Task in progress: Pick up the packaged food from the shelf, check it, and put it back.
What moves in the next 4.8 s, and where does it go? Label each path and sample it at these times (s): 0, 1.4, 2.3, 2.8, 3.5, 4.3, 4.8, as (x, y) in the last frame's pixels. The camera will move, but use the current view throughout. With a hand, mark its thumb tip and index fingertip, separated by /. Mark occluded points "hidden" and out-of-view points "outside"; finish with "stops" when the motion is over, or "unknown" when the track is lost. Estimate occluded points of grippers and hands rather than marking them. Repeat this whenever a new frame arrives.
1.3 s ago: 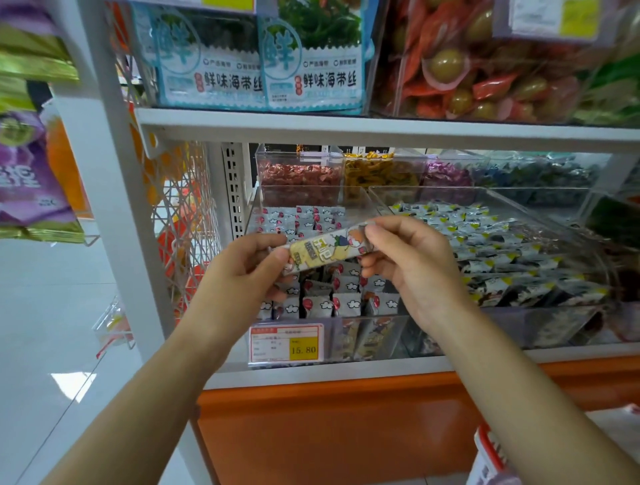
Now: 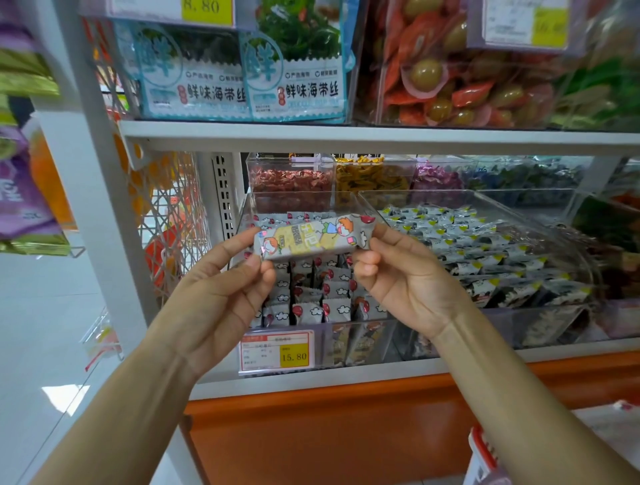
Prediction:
white and yellow cartoon snack bar packet: (313, 236) (318, 281) (314, 250) (326, 252) hidden hidden hidden
white and yellow cartoon snack bar packet: hidden hidden hidden hidden (300, 251) (319, 244) (317, 249)
left hand: (262, 268)/(268, 230) (298, 263)/(298, 272) (293, 261)/(287, 233) (300, 307)/(281, 264) (299, 301)/(283, 259) (279, 253)/(282, 231) (259, 246)/(270, 267)
right hand: (365, 245)/(349, 225) (337, 248)/(337, 262) (331, 252)/(337, 222) (324, 240)/(336, 212) (298, 240)/(293, 242) (364, 217)/(355, 224) (367, 241)/(355, 241)

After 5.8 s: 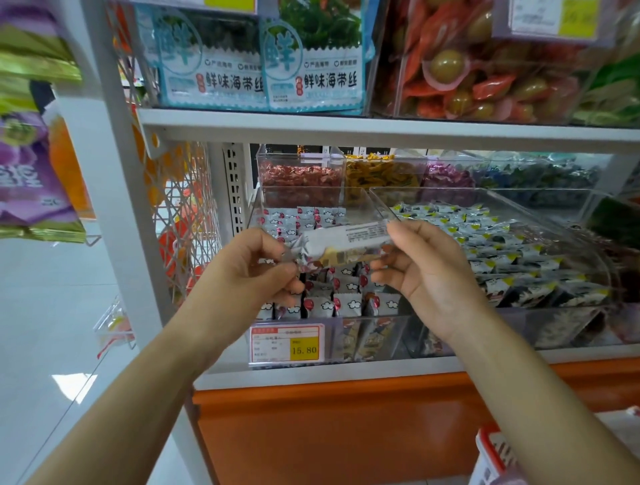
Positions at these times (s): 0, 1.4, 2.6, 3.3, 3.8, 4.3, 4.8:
white and yellow cartoon snack bar packet: (340, 245) (322, 258) (318, 245) hidden hidden hidden hidden
white and yellow cartoon snack bar packet: hidden hidden hidden hidden (310, 237) (346, 228) (339, 233)
left hand: (292, 265)/(290, 263) (287, 233)/(279, 259) (329, 281)/(318, 273) (313, 278)/(294, 244) (304, 266)/(291, 235) (298, 237)/(287, 203) (284, 222)/(304, 246)
right hand: (391, 228)/(385, 236) (338, 261)/(333, 235) (313, 244)/(323, 219) (324, 226)/(307, 232) (303, 223)/(306, 226) (387, 205)/(381, 209) (391, 232)/(374, 224)

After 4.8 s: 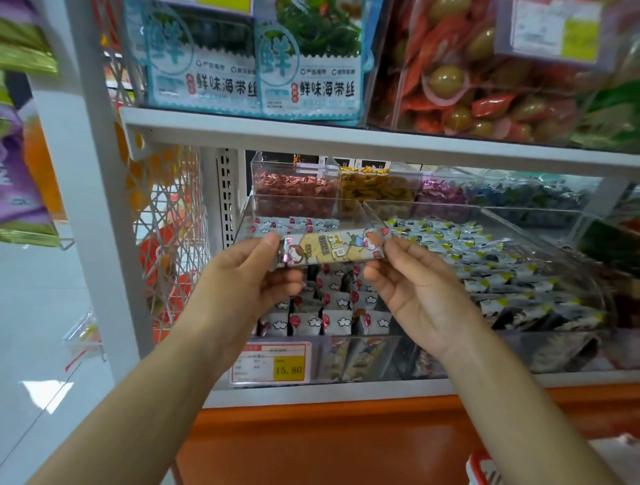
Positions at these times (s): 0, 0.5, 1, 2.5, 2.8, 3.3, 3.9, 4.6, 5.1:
white and yellow cartoon snack bar packet: (331, 247) (337, 250) (336, 261) (331, 283) (334, 289) (322, 270) (367, 241) (300, 251) hidden
left hand: (274, 233)/(293, 259) (289, 253)/(295, 273) (294, 262)/(305, 232) (315, 280)/(311, 263) (311, 280)/(318, 256) (290, 251)/(305, 257) (323, 266)/(307, 268) (317, 279)/(307, 258) (317, 286)/(302, 255)
right hand: (385, 248)/(367, 239) (382, 254)/(379, 244) (367, 267)/(361, 240) (353, 259)/(348, 275) (367, 274)/(354, 283) (338, 282)/(337, 246) (376, 234)/(395, 221) (296, 244)/(293, 257) (301, 231)/(299, 231)

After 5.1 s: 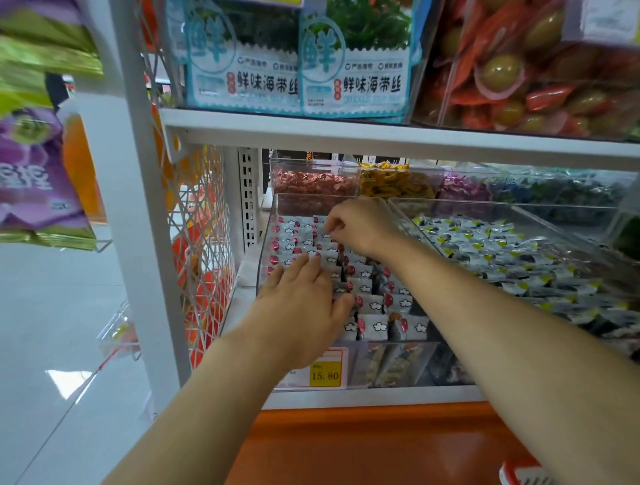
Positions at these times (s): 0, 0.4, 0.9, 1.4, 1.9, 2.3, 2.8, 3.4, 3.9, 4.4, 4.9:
white and yellow cartoon snack bar packet: hidden (328, 229) (388, 241) (362, 249) (376, 243) (385, 241) (383, 251) (390, 273) (373, 291) (378, 288) (366, 269)
left hand: (350, 289)/(331, 256) (346, 281)/(329, 258) (320, 245)/(317, 227) (296, 238)/(318, 253) (315, 241)/(327, 250) (328, 261)/(331, 244) (352, 260)/(353, 232) (368, 269)/(368, 243) (354, 262)/(339, 287) (353, 273)/(361, 271) (329, 253)/(344, 265)
right hand: (328, 230)/(325, 230) (324, 215)/(329, 221) (433, 222)/(431, 228) (413, 259)/(406, 245) (430, 245)/(430, 242) (440, 246)/(440, 232) (425, 245)/(425, 235) (422, 246)/(421, 264) (402, 257)/(400, 273) (408, 262)/(405, 274) (396, 276)/(386, 237)

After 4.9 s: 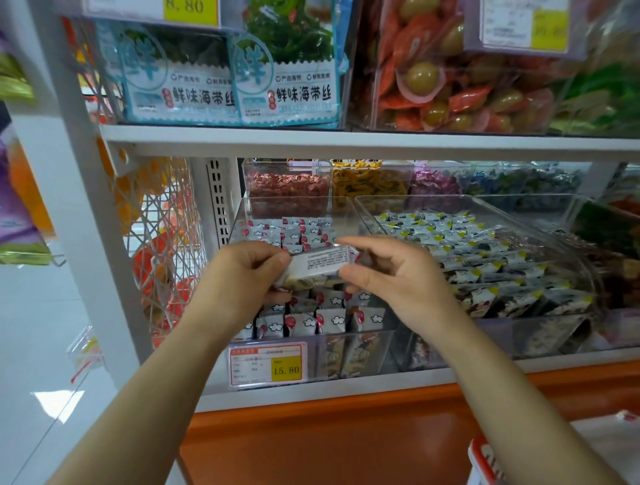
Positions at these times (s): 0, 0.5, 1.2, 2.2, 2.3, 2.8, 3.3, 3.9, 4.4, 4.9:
white and yellow cartoon snack bar packet: (319, 266) (356, 241) (297, 234) hidden hidden hidden hidden hidden hidden hidden
white and yellow cartoon snack bar packet: hidden hidden hidden (294, 220) (299, 216) (336, 254) (342, 251) (332, 261) (343, 275) (349, 271)
left hand: (286, 253)/(300, 264) (312, 253)/(300, 258) (311, 270)/(305, 264) (308, 269)/(290, 263) (300, 261)/(288, 273) (287, 245)/(304, 257) (294, 244)/(298, 249) (308, 253)/(315, 227) (319, 259)/(325, 255) (324, 259)/(328, 266)
right hand: (342, 271)/(335, 235) (375, 229)/(378, 211) (283, 224)/(293, 216) (298, 195)/(300, 199) (312, 192)/(315, 194) (381, 242)/(378, 246) (392, 247)/(386, 249) (363, 257)/(357, 232) (365, 253)/(359, 258) (374, 242)/(364, 258)

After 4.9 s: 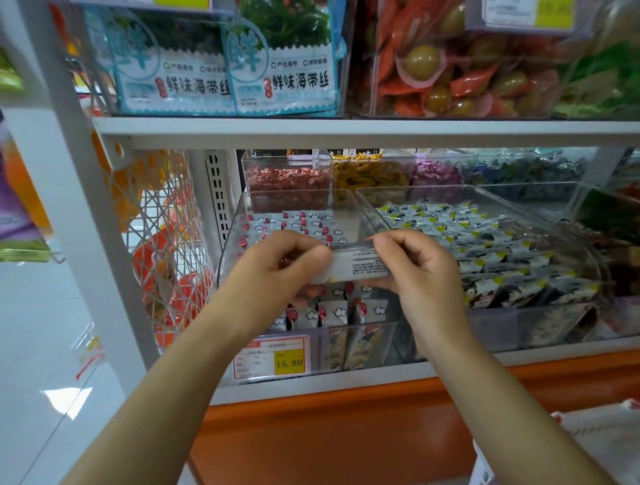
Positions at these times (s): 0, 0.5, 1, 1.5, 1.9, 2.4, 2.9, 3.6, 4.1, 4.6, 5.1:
white and yellow cartoon snack bar packet: (350, 263) (376, 227) (373, 220) (300, 218) hidden hidden hidden hidden hidden hidden hidden
white and yellow cartoon snack bar packet: hidden hidden hidden hidden hidden (289, 226) (323, 210) (313, 235) (335, 232) (334, 237) (337, 247)
left hand: (324, 251)/(329, 258) (295, 221)/(282, 202) (311, 238)/(296, 250) (310, 248)/(300, 254) (306, 258)/(290, 233) (307, 255)/(292, 233) (280, 228)/(268, 199) (256, 218)/(263, 233) (275, 216)/(273, 260) (291, 238)/(293, 235) (295, 249)/(310, 216)
right hand: (375, 233)/(365, 250) (380, 215)/(394, 196) (380, 209)/(396, 184) (292, 208)/(295, 191) (288, 224)/(292, 235) (284, 213)/(285, 213) (356, 187)/(357, 190) (364, 241)/(357, 228) (388, 224)/(381, 221) (373, 228)/(373, 228) (365, 234)/(360, 226)

